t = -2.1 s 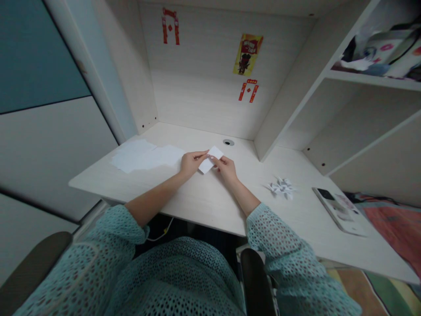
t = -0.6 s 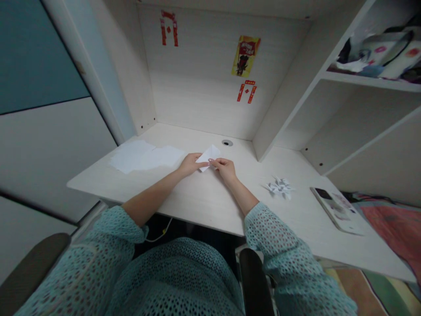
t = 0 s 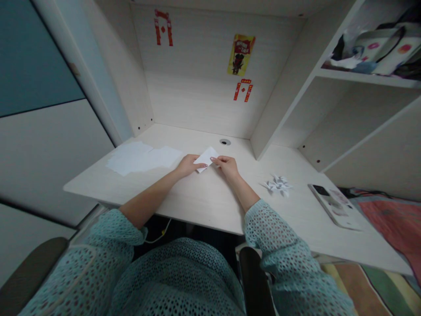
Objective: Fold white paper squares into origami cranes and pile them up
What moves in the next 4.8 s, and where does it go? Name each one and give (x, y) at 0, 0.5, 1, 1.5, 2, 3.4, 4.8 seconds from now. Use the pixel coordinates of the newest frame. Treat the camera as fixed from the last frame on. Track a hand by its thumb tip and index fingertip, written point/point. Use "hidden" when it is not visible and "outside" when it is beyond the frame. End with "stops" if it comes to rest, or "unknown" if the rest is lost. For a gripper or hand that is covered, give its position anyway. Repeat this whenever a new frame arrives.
folded white paper square: (207, 159) (207, 159) (206, 155) (207, 157) (203, 161) (197, 158) (200, 162)
left hand: (207, 165)/(206, 164) (207, 165)/(207, 163) (208, 162)/(207, 157) (207, 157)/(204, 163) (207, 158)/(206, 159) (203, 153)/(202, 153) (205, 156)/(204, 155)
right hand: (212, 158)/(215, 164) (218, 153)/(219, 162) (210, 157)/(211, 164) (210, 157)/(211, 165) (209, 159)/(209, 164) stops

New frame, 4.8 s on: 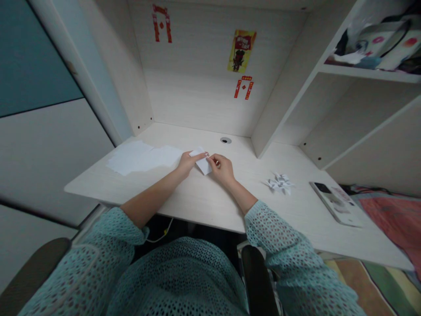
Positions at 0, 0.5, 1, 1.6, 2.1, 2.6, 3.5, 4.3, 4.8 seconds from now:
folded white paper square: (201, 161) (201, 162) (201, 163) (203, 162) (204, 159) (206, 154) (209, 158) (212, 153) (211, 154)
left hand: (207, 155)/(206, 154) (204, 152)/(204, 152) (202, 149)/(202, 153) (200, 148)/(201, 152) (198, 146)/(200, 148) (204, 151)/(208, 145) (208, 158)/(209, 156) (203, 153)/(205, 149) (202, 157)/(205, 146)
right hand: (209, 159)/(209, 163) (208, 160)/(207, 164) (207, 161)/(206, 165) (209, 157)/(209, 163) (211, 156)/(217, 166) (212, 154)/(210, 159) (213, 156)/(213, 158) (224, 152)/(222, 148) (224, 152)/(222, 148)

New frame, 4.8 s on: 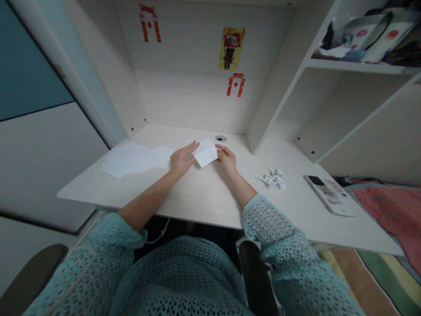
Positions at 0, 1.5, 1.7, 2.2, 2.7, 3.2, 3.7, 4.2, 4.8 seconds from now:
left hand: (196, 156)/(199, 145) (198, 153)/(189, 133) (198, 154)/(196, 141) (198, 152)/(197, 146) (199, 153)/(196, 144) (199, 153)/(203, 151) (199, 153)/(201, 151) (199, 153)/(203, 150) (201, 158)/(204, 154)
right hand: (218, 150)/(216, 147) (210, 152)/(209, 150) (210, 152)/(208, 151) (205, 156)/(206, 150) stops

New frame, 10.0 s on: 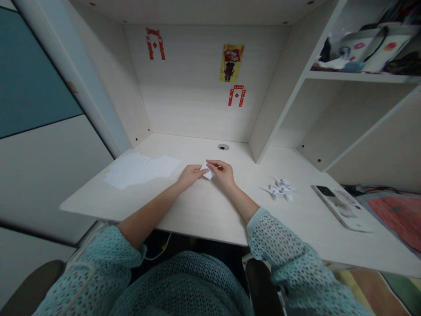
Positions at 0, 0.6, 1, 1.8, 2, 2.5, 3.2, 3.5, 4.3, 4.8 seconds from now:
folded white paper square: (207, 170) (207, 169) (208, 169) (205, 165) (206, 165) (207, 167) (207, 168) (206, 168) (208, 166) (205, 160)
left hand: (209, 170)/(208, 174) (206, 166)/(206, 161) (207, 168)/(205, 160) (205, 166)/(204, 165) (206, 167)/(205, 167) (207, 168)/(207, 170) (208, 168)/(207, 170) (209, 168)/(207, 171) (209, 170)/(208, 175) (207, 165)/(207, 171)
right hand: (209, 165)/(208, 161) (211, 164)/(209, 160) (211, 163)/(209, 160) (207, 165)/(209, 171) (207, 166)/(209, 170) (208, 165)/(211, 171) (212, 162)/(211, 170) (211, 163)/(210, 169) (213, 160)/(212, 163) (206, 168)/(207, 170)

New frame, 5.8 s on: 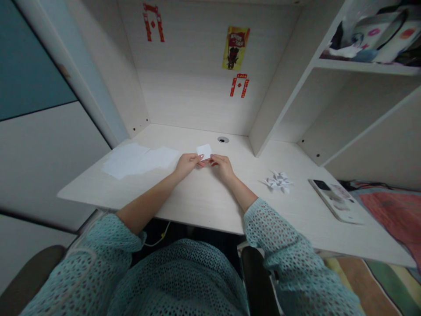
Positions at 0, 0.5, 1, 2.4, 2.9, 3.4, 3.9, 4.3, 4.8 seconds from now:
folded white paper square: (204, 152) (204, 152) (204, 154) (204, 155) (203, 154) (203, 153) (201, 161) (201, 160) (201, 152)
left hand: (205, 155)/(205, 163) (203, 156)/(202, 162) (204, 159)/(199, 163) (198, 152)/(198, 154) (197, 151)/(196, 152) (202, 155)/(199, 159) (201, 156)/(199, 160) (202, 156)/(199, 157) (199, 153)/(196, 144)
right hand: (211, 154)/(207, 162) (205, 160)/(203, 162) (205, 159)/(207, 166) (205, 160)/(207, 166) (204, 160)/(205, 165) (204, 159)/(203, 160) (202, 163)/(204, 166) (206, 159)/(208, 151) (202, 162)/(203, 152)

